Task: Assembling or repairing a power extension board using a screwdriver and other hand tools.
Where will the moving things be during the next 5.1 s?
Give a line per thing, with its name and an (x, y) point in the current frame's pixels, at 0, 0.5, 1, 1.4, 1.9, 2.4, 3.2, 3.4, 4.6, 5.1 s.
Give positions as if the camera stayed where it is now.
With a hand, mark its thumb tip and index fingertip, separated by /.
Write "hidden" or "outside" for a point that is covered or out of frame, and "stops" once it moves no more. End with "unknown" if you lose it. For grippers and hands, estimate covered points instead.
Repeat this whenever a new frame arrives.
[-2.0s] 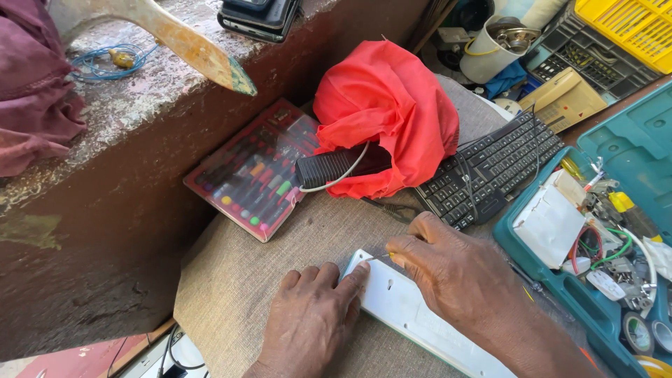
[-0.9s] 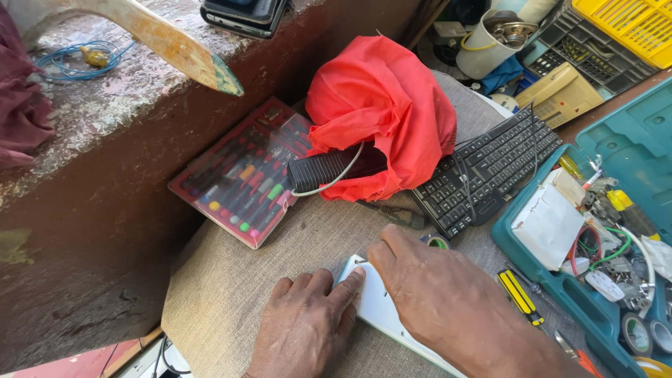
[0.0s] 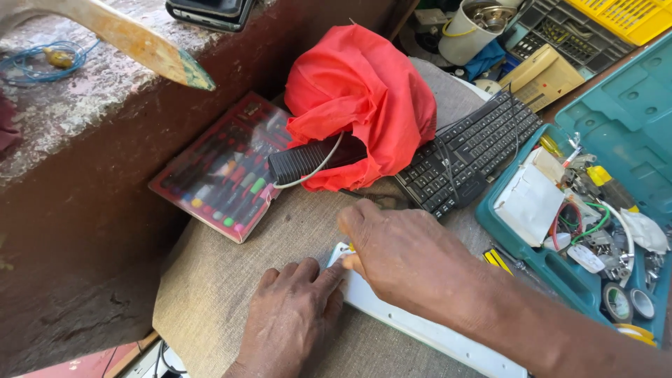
white power extension board: (425, 327) (428, 328) (428, 334) (427, 337) (427, 332) (427, 339) (430, 335) (428, 336) (442, 327) (442, 327)
small translucent yellow screwdriver with red cap: (351, 248) hidden hidden hidden hidden hidden hidden hidden (444, 353) (487, 310)
left hand: (339, 296)/(333, 278) (337, 295)/(343, 268) (339, 294)/(342, 265) (335, 299)/(329, 292) (339, 297)/(343, 270) (340, 297)/(344, 269) (339, 299)/(341, 274) (338, 297)/(337, 284) outside/(285, 376) (317, 375)/(329, 364)
right hand: (344, 263)/(353, 238) (356, 253)/(353, 243) (362, 254)/(350, 245) (347, 250)/(344, 244) (342, 244)/(358, 241) (349, 260)/(350, 256) (360, 256)/(348, 253) (348, 247)/(352, 237) (414, 353)/(405, 340) (491, 326)/(479, 282)

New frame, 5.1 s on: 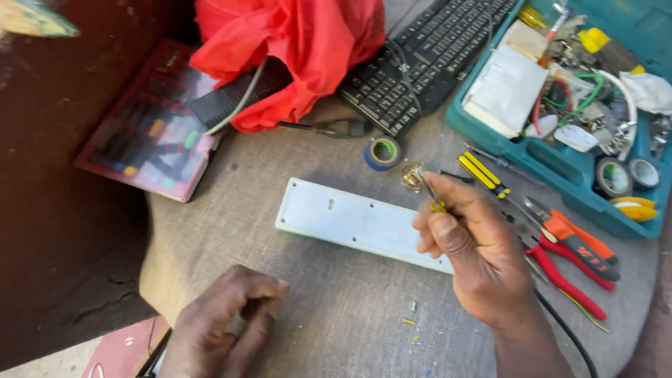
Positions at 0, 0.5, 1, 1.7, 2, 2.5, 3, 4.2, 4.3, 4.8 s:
white power extension board: (383, 229) (383, 229) (383, 229) (359, 251) (365, 252) (365, 258) (326, 241) (288, 231) (286, 232) (268, 207)
small translucent yellow screwdriver with red cap: (437, 206) (355, 311) (353, 287) (288, 198) (282, 201) (304, 193) (302, 211) (276, 221) stops
left hand: (273, 303)/(282, 291) (309, 277)/(293, 275) (311, 271)/(298, 265) (271, 237)/(281, 183) (271, 242)/(277, 184) (270, 248)/(278, 189) (278, 246)/(280, 193) (268, 246)/(281, 194) (273, 247)/(282, 195) (278, 246)/(284, 194)
right hand: (439, 220)/(428, 179) (312, 300)/(317, 288) (324, 282)/(320, 271) (272, 205)/(288, 220) (267, 214)/(297, 227) (293, 211)/(297, 189) (302, 229)/(293, 200) (288, 230)/(283, 227) (278, 228)/(286, 219) (252, 223)/(297, 203)

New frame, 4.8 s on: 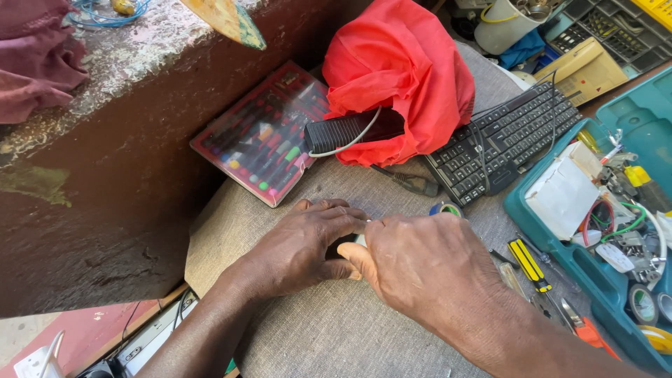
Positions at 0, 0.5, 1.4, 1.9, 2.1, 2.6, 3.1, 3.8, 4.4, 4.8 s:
white power extension board: (360, 242) (365, 246) (361, 260) (360, 252) (373, 280) (419, 312) (475, 352) (463, 330) (456, 315) (470, 326)
small translucent yellow screwdriver with red cap: (370, 253) (373, 253) (366, 257) (369, 256) (370, 257) (371, 259) (371, 261) (494, 323) outside outside
left hand: (365, 281)/(376, 234) (367, 277)/(378, 232) (367, 281)/(371, 238) (369, 279)/(371, 235) (366, 282)/(374, 235) (360, 278)/(366, 244) (371, 282)/(371, 236) (373, 282)/(369, 240) (355, 293)/(376, 226) (363, 296)/(387, 236)
right hand: (345, 252)/(386, 246) (353, 273)/(380, 239) (384, 269)/(377, 257) (365, 271)/(378, 248) (378, 269)/(371, 264) (360, 268)/(359, 265) (369, 271)/(380, 261) (362, 254)/(366, 260) (595, 371)/(596, 349) (552, 365)/(553, 348)

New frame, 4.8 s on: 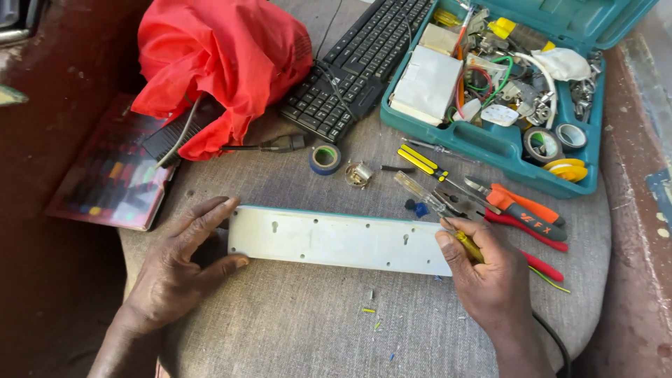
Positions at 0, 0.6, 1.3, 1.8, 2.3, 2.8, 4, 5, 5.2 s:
white power extension board: (341, 242) (345, 246) (350, 321) (350, 250) (355, 246) (341, 224) (351, 207) stops
small translucent yellow screwdriver with red cap: (466, 243) (468, 241) (499, 294) (469, 234) (469, 230) (393, 247) (342, 300) (374, 250) (390, 239)
red precision screwdriver case with clear lid: (113, 168) (113, 168) (113, 168) (113, 168) (118, 173) (116, 252) (248, 267) (239, 279) (238, 271)
left hand: (244, 262)/(234, 200) (247, 272)/(233, 206) (236, 365)/(226, 299) (235, 270)/(224, 219) (71, 196)/(85, 203) (49, 295)/(43, 305) (182, 227)/(182, 210) (117, 251)/(127, 218) (124, 192)/(141, 178)
right hand: (443, 239)/(446, 224) (444, 237)/(454, 216) (470, 286)/(470, 283) (442, 228)/(452, 229) (435, 221)/(441, 224) (372, 258)/(378, 227) (323, 303)/(322, 273) (356, 259)/(340, 237) (368, 247)/(354, 228)

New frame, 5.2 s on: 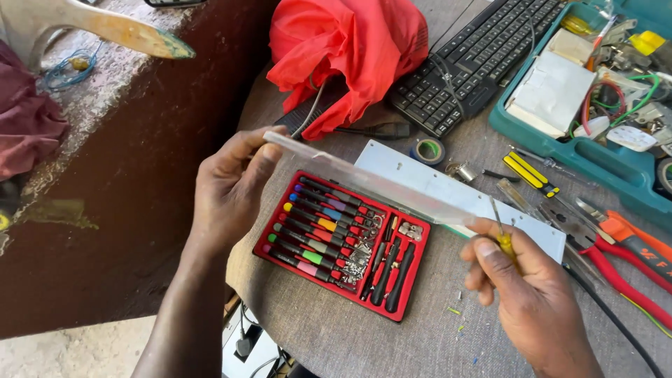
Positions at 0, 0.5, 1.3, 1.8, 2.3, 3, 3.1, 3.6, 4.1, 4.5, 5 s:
small translucent yellow screwdriver with red cap: (506, 246) (446, 291) (466, 284) (419, 276) (402, 266) (454, 283) (446, 283) (404, 292) (408, 293) (397, 292) (398, 289)
left hand: (277, 152)/(286, 142) (301, 143)/(297, 168) (290, 155)/(293, 142) (285, 155)/(289, 141) (284, 156)/(288, 143) (286, 155)/(290, 143) (286, 154)/(290, 143) (283, 154)/(289, 144) stops
right hand: (481, 248)/(463, 227) (439, 299)/(429, 255) (469, 289)/(469, 271) (419, 286)/(419, 270) (401, 275)/(398, 259) (455, 284)/(452, 277) (446, 284)/(444, 279) (403, 295)/(400, 286) (406, 296)/(403, 289) (395, 297)/(393, 287) (398, 293)/(396, 284)

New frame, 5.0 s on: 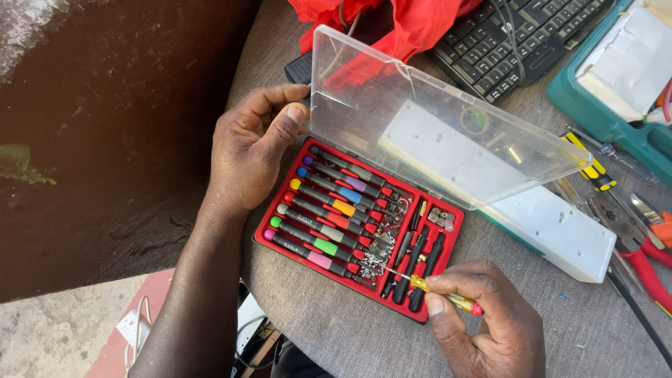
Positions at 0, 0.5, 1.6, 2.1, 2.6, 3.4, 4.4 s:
small translucent yellow screwdriver with red cap: (435, 291) (447, 293) (574, 362) (517, 289) (518, 288) (459, 326) (437, 332)
left hand: (299, 110)/(305, 93) (299, 109)/(304, 92) (365, 285)/(363, 275) (410, 356)/(387, 347) (399, 331)/(375, 327) (399, 328)/(379, 327) (396, 336)/(385, 329)
right hand: (433, 296)/(433, 284) (446, 294)/(445, 284) outside/(543, 352) (500, 298)/(494, 284) (498, 292)/(494, 283) (448, 341)/(443, 335) (423, 351)/(418, 342)

